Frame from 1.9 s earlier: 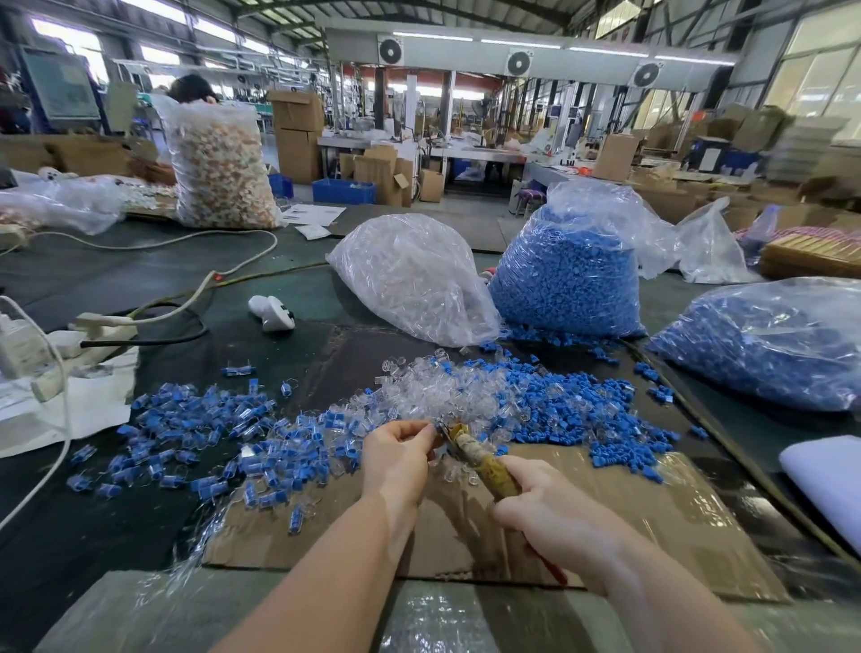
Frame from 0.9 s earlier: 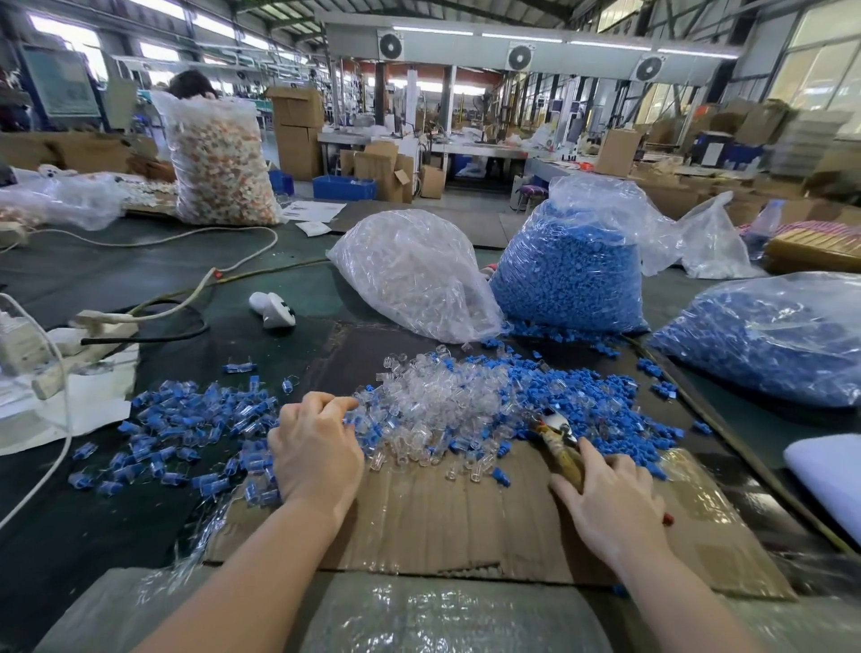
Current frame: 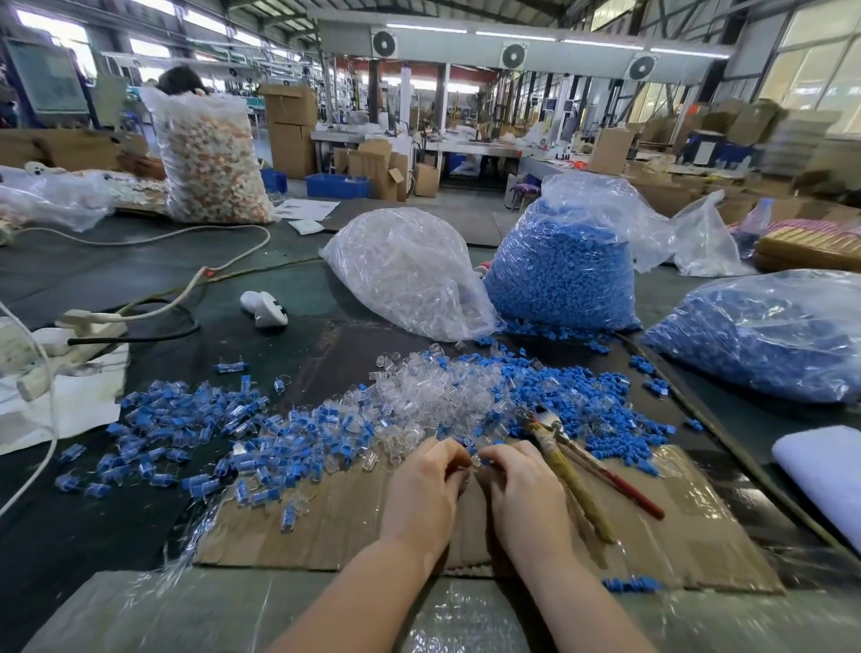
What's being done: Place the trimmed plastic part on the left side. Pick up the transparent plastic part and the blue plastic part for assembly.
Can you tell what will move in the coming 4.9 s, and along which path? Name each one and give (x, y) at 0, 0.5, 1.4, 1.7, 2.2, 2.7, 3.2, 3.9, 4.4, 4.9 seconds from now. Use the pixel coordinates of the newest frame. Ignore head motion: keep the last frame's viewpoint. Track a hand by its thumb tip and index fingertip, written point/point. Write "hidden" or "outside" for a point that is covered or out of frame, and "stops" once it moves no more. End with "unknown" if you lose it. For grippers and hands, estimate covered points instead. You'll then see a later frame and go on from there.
pliers with yellow and red handles: (581, 469) (581, 469) (581, 469) (581, 469) (581, 469) (581, 469) (563, 458) (505, 478) (492, 474) (491, 474)
small clear plastic shell: (470, 460) (469, 462) (457, 465) (458, 466) (460, 467) (461, 467) (454, 455) (445, 427) (436, 424) (435, 425)
small blue plastic insert: hidden hidden (467, 467) (466, 467) (466, 472) (467, 471) (458, 452) (448, 427) (438, 423) (437, 424)
left hand: (466, 461)/(474, 456) (460, 463)/(475, 459) (453, 463)/(458, 462) (454, 465)/(461, 461) (457, 463)/(469, 460) (463, 466)/(468, 461) (455, 460)/(459, 453) (438, 429)/(439, 426) (430, 423)/(433, 422) (430, 428)/(433, 424)
right hand: (488, 461)/(475, 446) (485, 469)/(478, 469) (469, 471)/(476, 484) (463, 472)/(471, 481) (465, 480)/(454, 458) (463, 481)/(457, 455) (542, 462)/(593, 436) (494, 486)/(506, 504) (483, 483)/(486, 491) (481, 481)/(492, 499)

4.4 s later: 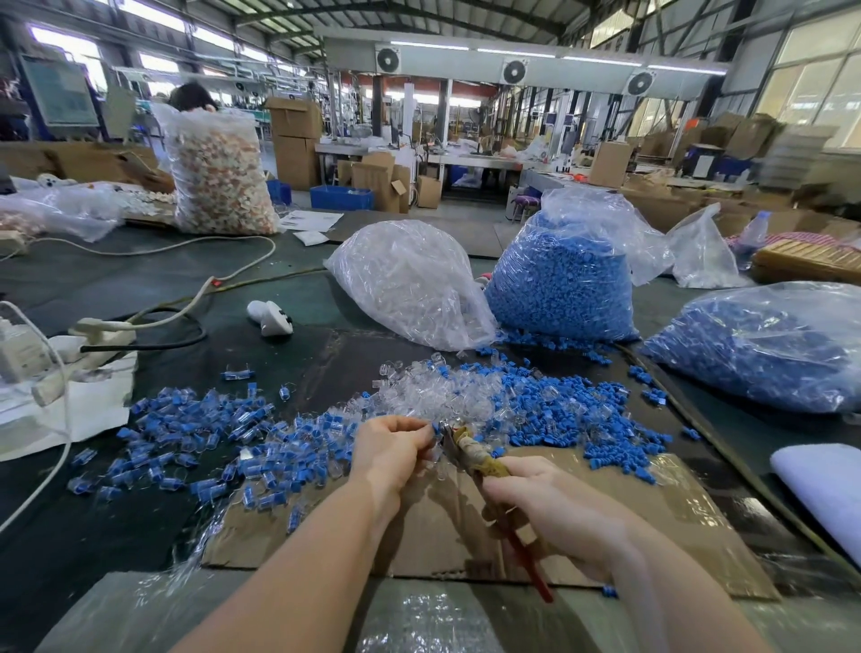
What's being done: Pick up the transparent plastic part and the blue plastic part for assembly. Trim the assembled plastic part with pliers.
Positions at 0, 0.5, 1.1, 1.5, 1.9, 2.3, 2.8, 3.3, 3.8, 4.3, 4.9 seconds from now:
pliers with yellow and red handles: (491, 478) (490, 478) (485, 474) (528, 457) (552, 468) (582, 485) stops
left hand: (432, 430)/(434, 429) (431, 435)/(434, 431) (415, 431)/(421, 427) (346, 411)/(354, 405) (320, 423)/(334, 396) (450, 453)/(463, 431) (459, 463)/(470, 438) (463, 471)/(470, 446) (461, 470)/(467, 447) (460, 472)/(465, 450) (455, 461)/(460, 456)
right hand: (483, 488)/(486, 496) (481, 486)/(491, 503) (477, 500)/(460, 498) (524, 463)/(533, 414) (545, 474)/(564, 431) (523, 461)/(510, 426) (509, 465)/(490, 421) (505, 474)/(480, 440) (506, 475)/(481, 439) (498, 475)/(480, 452) (499, 480)/(485, 470)

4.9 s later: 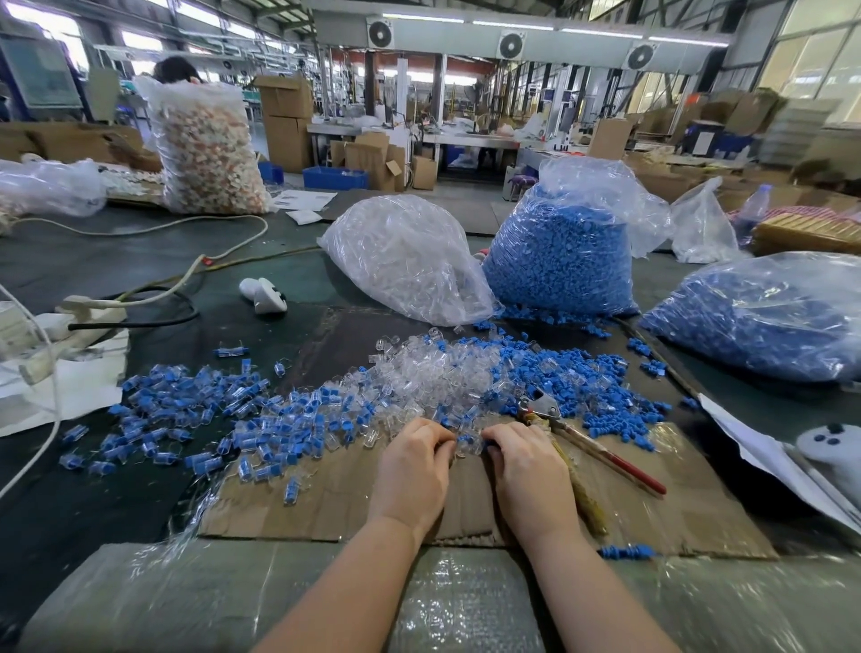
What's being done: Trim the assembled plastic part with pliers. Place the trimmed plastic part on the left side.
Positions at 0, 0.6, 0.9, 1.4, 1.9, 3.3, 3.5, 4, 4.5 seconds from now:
pliers with yellow and red handles: (579, 452) (579, 452) (579, 452) (579, 452) (579, 452) (579, 452) (579, 452) (555, 440) (518, 436)
small clear plastic shell: hidden hidden (450, 442) (450, 440) (452, 439) (460, 443) (460, 443) (449, 430) (447, 417)
small blue plastic insert: hidden hidden hidden hidden hidden (465, 445) (465, 445) (458, 432) (451, 420)
left hand: (452, 430)/(457, 426) (453, 432)/(456, 427) (455, 436)/(456, 427) (456, 441)/(460, 427) (455, 444)/(460, 422) (458, 446)/(467, 439) (460, 447)/(465, 439) (444, 432)/(449, 427) (444, 424)/(447, 419)
right hand: (497, 449)/(482, 440) (497, 446)/(480, 432) (500, 448)/(480, 427) (495, 443)/(479, 428) (496, 439)/(484, 429) (462, 451)/(478, 462) (460, 451)/(474, 461) (538, 444)/(586, 414) (511, 422)/(516, 438)

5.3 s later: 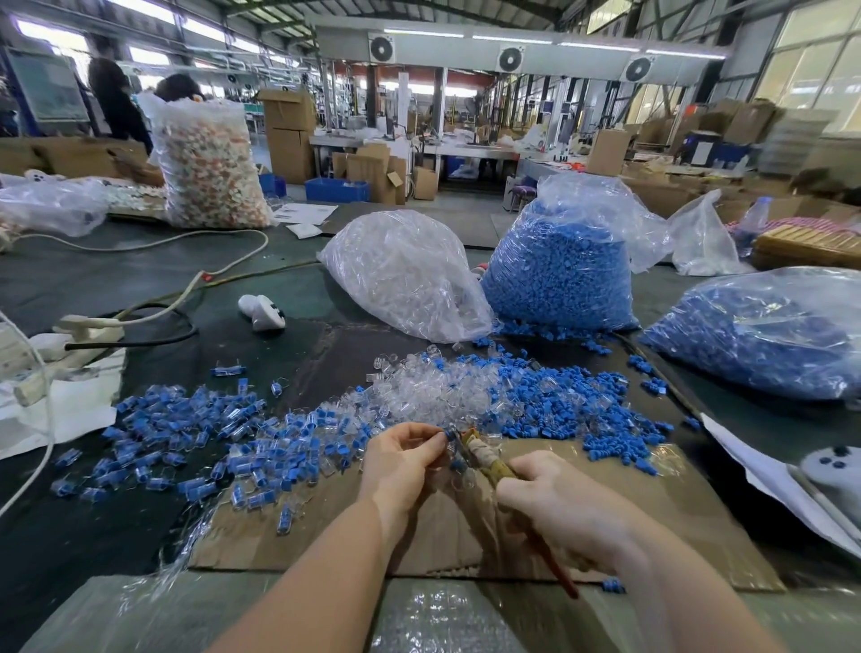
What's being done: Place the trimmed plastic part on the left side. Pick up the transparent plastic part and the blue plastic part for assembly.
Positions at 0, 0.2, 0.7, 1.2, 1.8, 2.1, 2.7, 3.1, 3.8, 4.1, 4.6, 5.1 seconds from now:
pliers with yellow and red handles: (503, 481) (505, 481) (497, 478) (496, 477) (495, 478) (529, 452) (575, 464) (577, 471) stops
small clear plastic shell: hidden hidden hidden hidden hidden hidden hidden hidden hidden hidden (463, 463) (446, 456)
left hand: (445, 441)/(448, 437) (444, 441)/(446, 437) (437, 444)/(441, 436) (435, 443)/(439, 436) (433, 444)/(438, 437) (431, 443)/(428, 436) (335, 399)/(339, 387) (344, 413)/(345, 393) (431, 460)/(438, 452) (483, 471)/(471, 454) (468, 460)/(466, 453) (441, 464)/(451, 435)
right hand: (493, 490)/(506, 500) (501, 513)/(494, 502) (494, 500)/(489, 497) (493, 502)/(483, 505) (493, 518)/(472, 503) (522, 470)/(531, 422) (525, 448)/(523, 417) (464, 451)/(457, 440) (456, 429)/(455, 428) (490, 440)/(483, 424) (486, 449)/(479, 446) (477, 463)/(471, 450)

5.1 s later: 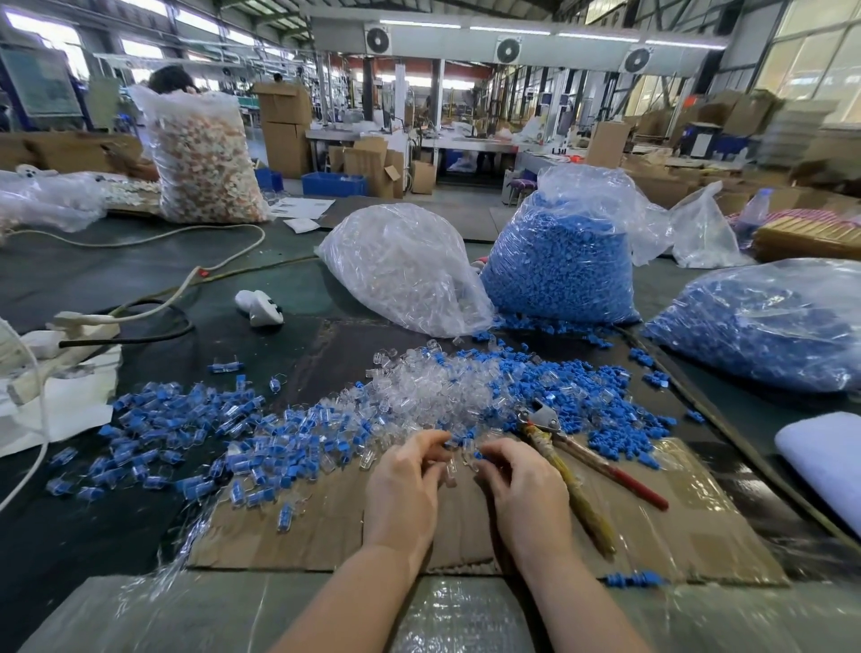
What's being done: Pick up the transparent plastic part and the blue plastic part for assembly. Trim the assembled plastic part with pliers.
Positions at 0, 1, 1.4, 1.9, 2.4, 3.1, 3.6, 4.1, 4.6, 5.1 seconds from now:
pliers with yellow and red handles: (580, 466) (580, 466) (580, 466) (580, 466) (580, 466) (580, 466) (561, 453) (505, 452) (493, 458) (495, 459)
small clear plastic shell: (448, 452) (446, 456) (447, 455) (454, 462) (454, 459) (453, 453) (445, 444) (442, 408) (431, 409) (431, 412)
small blue plastic insert: (478, 455) (461, 458) (457, 466) (460, 463) (460, 463) hidden hidden (445, 408) (434, 409) (434, 412)
left hand: (443, 460)/(453, 430) (444, 457)/(452, 457) (445, 458)/(454, 451) (453, 464)/(464, 460) (452, 460)/(464, 454) (449, 455)/(454, 450) (445, 444)/(446, 438) (440, 413)/(442, 406) (422, 413)/(424, 410) (423, 417)/(424, 412)
right hand: (480, 459)/(473, 446) (463, 465)/(469, 475) (458, 472)/(467, 480) (456, 465)/(464, 475) (455, 473)/(455, 458) (478, 460)/(486, 426) (549, 455)/(583, 436) (485, 460)/(489, 475) (491, 488)/(472, 473) (492, 488)/(474, 483)

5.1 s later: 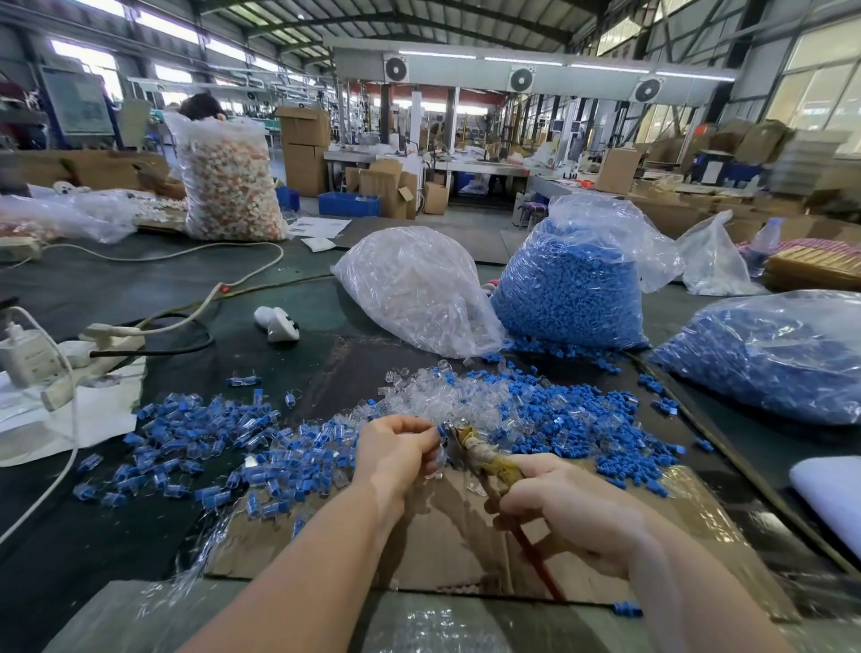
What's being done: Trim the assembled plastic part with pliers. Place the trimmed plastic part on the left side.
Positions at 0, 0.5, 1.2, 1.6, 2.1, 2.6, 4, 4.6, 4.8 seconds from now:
pliers with yellow and red handles: (504, 479) (504, 486) (561, 480) (564, 482) (575, 494) stops
small clear plastic shell: hidden hidden hidden hidden hidden hidden (482, 485) (458, 472) (460, 470)
left hand: (434, 435)/(436, 431) (436, 436)/(438, 431) (348, 428)/(354, 405) (441, 456)/(442, 418) (424, 461)/(437, 421) (428, 460)/(438, 423) (488, 484)/(494, 452) (461, 476)/(467, 465) (454, 473)/(462, 465)
right hand: (501, 508)/(484, 503) (503, 512)/(500, 512) (543, 485)/(570, 437) (560, 459)/(569, 445) (612, 483)/(593, 434) (597, 471)/(591, 451) (507, 479)/(493, 457) (497, 476)/(492, 467) (486, 476)/(486, 478)

